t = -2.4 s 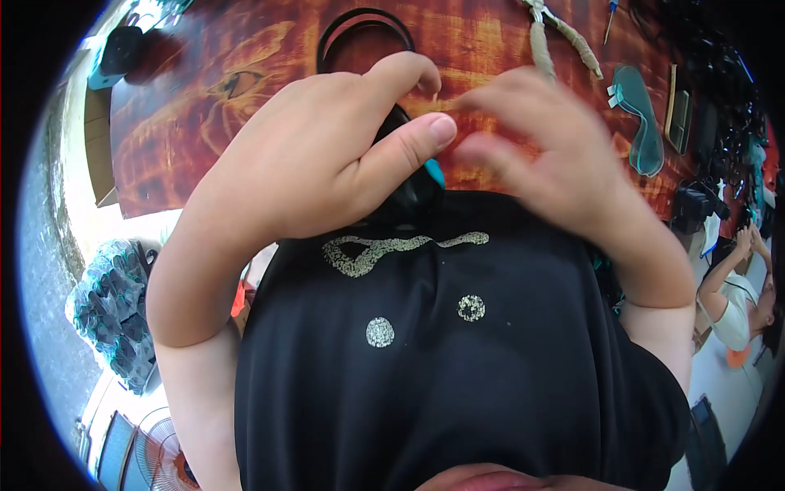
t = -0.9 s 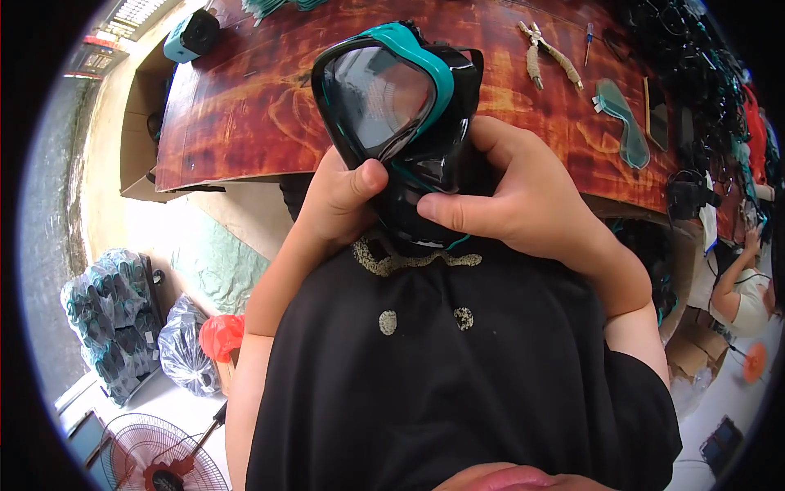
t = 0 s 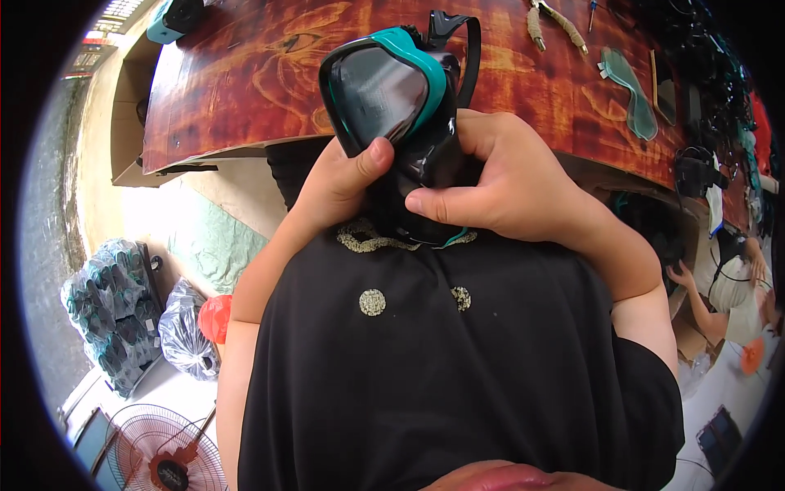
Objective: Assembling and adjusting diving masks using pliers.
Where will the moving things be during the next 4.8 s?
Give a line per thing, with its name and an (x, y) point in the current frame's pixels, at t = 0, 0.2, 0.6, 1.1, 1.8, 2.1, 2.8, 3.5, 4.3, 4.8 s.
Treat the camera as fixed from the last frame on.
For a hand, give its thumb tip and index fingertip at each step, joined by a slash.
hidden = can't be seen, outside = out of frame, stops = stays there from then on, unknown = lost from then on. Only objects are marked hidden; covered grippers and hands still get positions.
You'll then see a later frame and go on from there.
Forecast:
black and teal diving mask: (395, 133) (405, 125) (394, 103) (391, 105) (397, 95) (400, 99) (412, 100) (405, 116) (429, 124) (431, 124)
pliers with twine-wrapped handles: (549, 18) (549, 18) (549, 18) (549, 18) (542, 15) (514, 110) (472, 119) (491, 147) (481, 164) (481, 160)
left hand: (380, 143)/(421, 112) (395, 128)/(414, 102) (389, 103)/(410, 99) (395, 101)/(404, 95) (393, 78)/(396, 86) (402, 77)/(406, 84) (419, 83)/(414, 91) (416, 98)/(417, 107) (444, 142)/(422, 124) (448, 131)/(424, 113)
right hand: (418, 202)/(425, 175) (412, 177)/(426, 154) (408, 153)/(421, 129) (434, 113)/(426, 109) (526, 34)/(546, 35) (546, 148)/(524, 147) (487, 149)/(467, 127) (528, 198)/(476, 144) (525, 185)/(485, 141) (519, 192)/(487, 136)

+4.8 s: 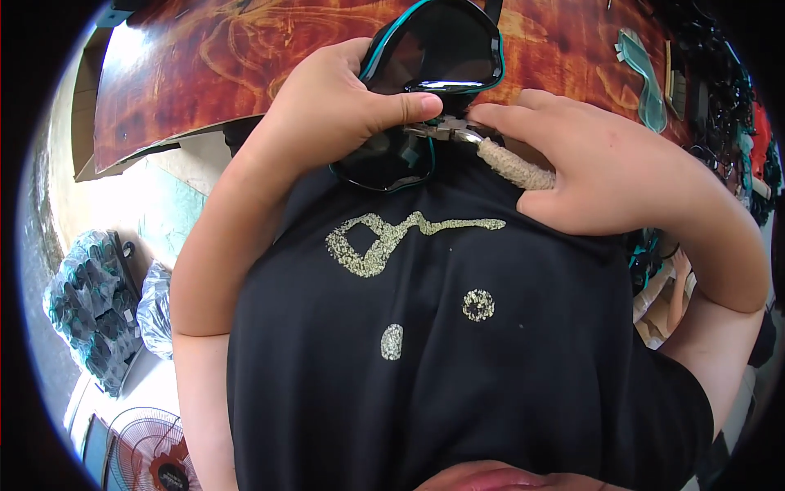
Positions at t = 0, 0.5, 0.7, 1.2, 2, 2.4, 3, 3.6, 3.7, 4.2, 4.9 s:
black and teal diving mask: (420, 96) (412, 93) (413, 91) (404, 92) (420, 83) (421, 79) (377, 71) (372, 70) (365, 74) (350, 87) (423, 115)
pliers with twine-wrapped handles: (483, 146) (480, 135) (483, 136) (508, 123) (484, 138) (490, 126) (519, 122) (457, 83) (472, 92) (615, 32) (484, 64)
left hand: (443, 108)/(410, 81) (433, 104)/(406, 82) (437, 101)/(407, 78) (426, 101)/(403, 88) (436, 103)/(401, 82) (435, 94)/(407, 75) (386, 52)/(385, 61) (376, 49)/(377, 64) (350, 42)/(369, 62) (357, 102)/(359, 39) (396, 128)/(407, 80)
right hand: (527, 189)/(489, 114) (547, 182)/(490, 107) (557, 187)/(500, 108) (588, 173)/(502, 130) (547, 174)/(510, 126) (531, 153)/(476, 111) (559, 179)/(508, 128) (480, 133)/(443, 102) (512, 150)/(460, 104) (571, 89)/(575, 7) (482, 122)/(459, 66)

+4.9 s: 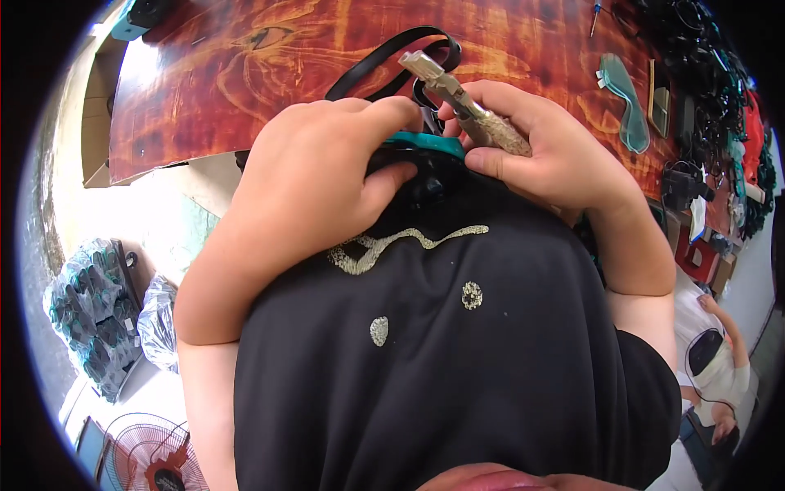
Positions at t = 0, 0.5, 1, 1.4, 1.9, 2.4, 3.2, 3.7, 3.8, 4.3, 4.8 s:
black and teal diving mask: (415, 157) (410, 155) (418, 160) (429, 156) (425, 162) (437, 150) (387, 132) (362, 38) (342, 27) (372, 12) (385, 14)
pliers with twine-wrapped handles: (466, 110) (518, 44) (533, 53) (533, 53) (509, 157) (518, 143) (523, 140) (507, 23) (461, 38) (490, 96) (416, 82)
left hand: (392, 168)/(401, 127) (383, 162)/(391, 127) (395, 171)/(408, 135) (404, 157)/(408, 132) (413, 147)/(422, 124) (420, 146)/(425, 125) (342, 152)/(365, 90) (332, 28)/outside (361, 22)/(388, 1) (343, 54)/(345, 11) (373, 43)/outside
right hand: (464, 163)/(445, 113) (500, 67)/(517, 31) (445, 171)/(453, 146) (551, 94)/(559, 62) (568, 203)/(535, 176) (566, 221)/(535, 152) (592, 206)/(529, 117) (521, 62)/(479, 17) (474, 66)/(436, 29) (514, 146)/(490, 127) (464, 101)/(463, 109)

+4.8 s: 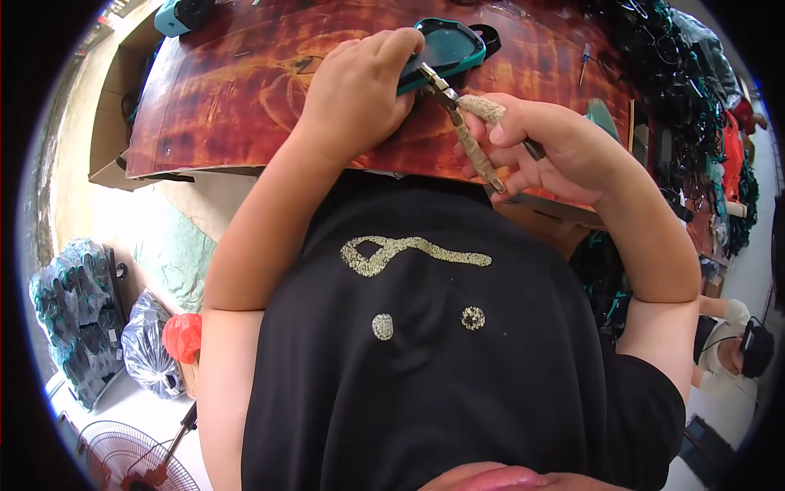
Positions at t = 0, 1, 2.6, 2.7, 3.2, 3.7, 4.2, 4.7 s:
black and teal diving mask: (423, 61) (415, 64) (450, 109) (458, 111) (435, 62) (465, 86) (470, 95) (469, 105)
pliers with twine-wrapped handles: (466, 118) (461, 115) (524, 97) (530, 92) (512, 137) (498, 133) (510, 148) (498, 152)
left hand: (409, 84)/(416, 44) (420, 101)/(427, 63) (411, 91)/(461, 36) (408, 114)/(474, 53) (431, 94)/(388, 35) (490, 139)/(458, 39) (432, 133)/(433, 53) (441, 148)/(458, 65)
right hand: (491, 136)/(487, 143) (464, 108)/(470, 139) (510, 138)/(531, 96) (508, 128)/(523, 86) (557, 168)/(493, 141) (515, 144)/(479, 147) (537, 174)/(497, 166) (538, 191)/(512, 178)

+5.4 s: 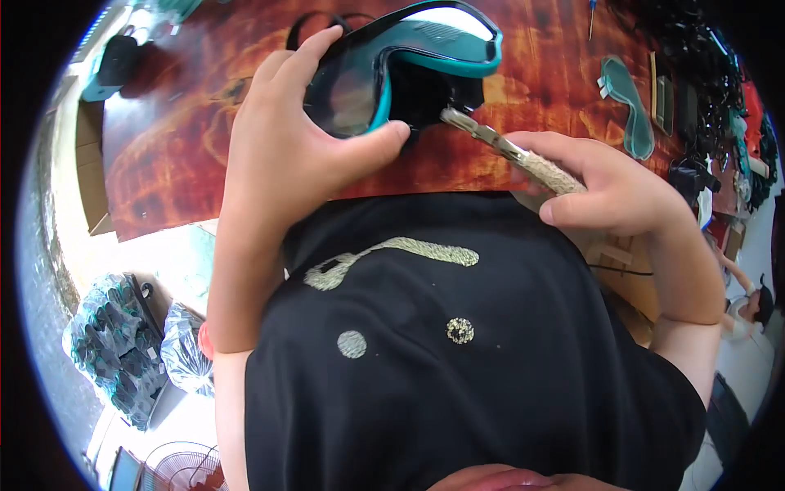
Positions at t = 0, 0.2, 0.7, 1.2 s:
black and teal diving mask: (402, 68) (304, 34) (179, 67) (145, 94)
pliers with twine-wrapped handles: (515, 153) (514, 139) (495, 43) (495, 43)
left hand: (381, 131)/(339, 35) (301, 79)/(228, 35) (159, 117)/(177, 88) (148, 131)/(162, 93)
right hand: (547, 211)/(508, 153) (538, 169)/(523, 111) (520, 140)/(553, 104) (544, 129)/(575, 110)

